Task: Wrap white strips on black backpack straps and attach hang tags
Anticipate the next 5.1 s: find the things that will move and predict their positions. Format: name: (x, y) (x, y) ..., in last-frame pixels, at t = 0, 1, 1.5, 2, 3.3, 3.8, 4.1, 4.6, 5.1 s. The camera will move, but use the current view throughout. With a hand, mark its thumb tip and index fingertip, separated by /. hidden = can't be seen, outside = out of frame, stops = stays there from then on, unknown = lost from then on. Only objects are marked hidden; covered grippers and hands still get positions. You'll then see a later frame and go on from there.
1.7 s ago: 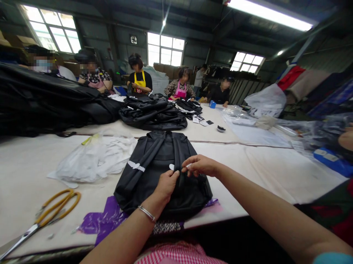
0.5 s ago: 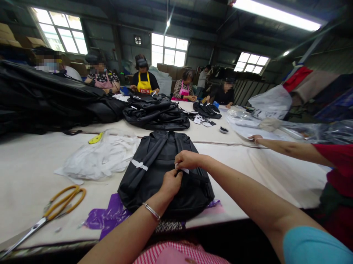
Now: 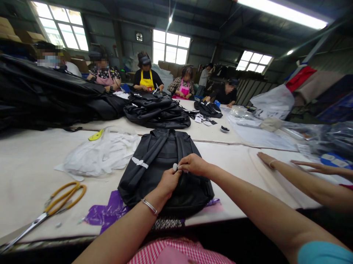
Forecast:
white strip: (179, 169) (181, 171) (180, 170) (178, 168) (181, 168) (180, 169) (183, 167) (190, 167) (184, 175)
right hand: (180, 167)/(177, 168) (181, 172)/(177, 170) (176, 168)/(176, 166) (177, 159)/(177, 161) (188, 163)/(189, 175) (184, 167)/(190, 175) (188, 167)/(185, 175) (193, 180)/(191, 186) (188, 192)/(185, 185)

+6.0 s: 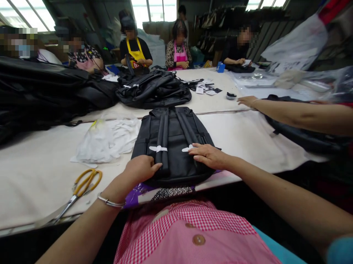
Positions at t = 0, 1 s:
left hand: (161, 164)/(152, 171) (170, 149)/(168, 140)
right hand: (195, 158)/(188, 155) (179, 154)/(178, 141)

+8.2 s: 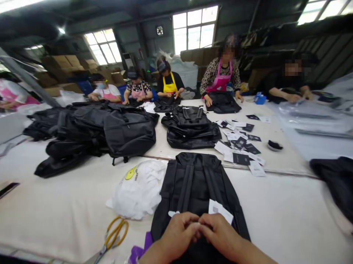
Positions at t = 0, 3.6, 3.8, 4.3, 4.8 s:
black and white hang tags: (220, 214) (194, 209) (194, 210) (192, 203) (195, 204)
left hand: (198, 226)/(204, 225) (181, 190)/(183, 195) (181, 183)/(182, 188) (179, 175)/(178, 178) (185, 183)/(186, 184)
right hand: (200, 226)/(200, 235) (199, 217)/(188, 206) (199, 211)/(187, 203) (198, 205)/(189, 186) (197, 189)/(191, 190)

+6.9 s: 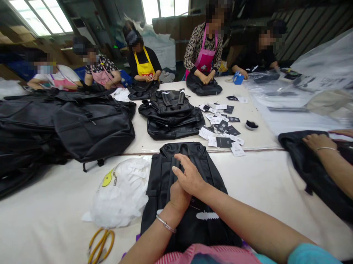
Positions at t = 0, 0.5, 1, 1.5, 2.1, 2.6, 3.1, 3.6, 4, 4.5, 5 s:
black and white hang tags: (193, 203) (190, 185) (188, 178) (185, 171) (184, 169) (185, 169) (184, 161) (184, 163) (187, 162) (182, 166) (182, 170)
left hand: (187, 181)/(189, 177) (179, 166)/(181, 167) (179, 167)/(180, 167) (181, 147)/(181, 144) (182, 145)/(183, 146) (182, 147)/(184, 149) unknown
right hand: (178, 168)/(176, 157) (183, 165)/(178, 166) (182, 151)/(181, 152) (183, 151)/(182, 152) (184, 148)/(182, 150) (183, 150)/(182, 151) (182, 147)/(183, 151) (183, 151)/(186, 148) (188, 158)/(188, 149) (178, 154)/(177, 156) (177, 158)/(176, 160)

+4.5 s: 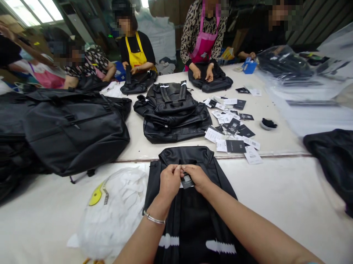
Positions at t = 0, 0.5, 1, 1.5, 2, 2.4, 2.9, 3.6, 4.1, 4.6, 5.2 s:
black and white hang tags: (186, 181) (186, 184) (186, 185) (187, 187) (198, 177) (189, 166) (185, 161) (176, 152) (186, 139) stops
left hand: (179, 166)/(182, 167) (182, 175)/(182, 177) (181, 176)/(182, 176) (180, 170)/(181, 174) (181, 170)/(182, 176) (183, 179)/(187, 178) (187, 172)/(187, 162) (172, 150)/(171, 147) (169, 139)/(166, 137) (160, 159)/(161, 150) (160, 154)/(161, 155)
right hand: (182, 167)/(179, 169) (180, 172)/(178, 173) (182, 172)/(180, 173) (182, 175)/(181, 176) (195, 171)/(194, 167) (192, 160)/(191, 159) (190, 173)/(191, 156) (198, 161)/(197, 157) (214, 156)/(213, 153) (214, 156)/(214, 149) (215, 152)/(213, 152)

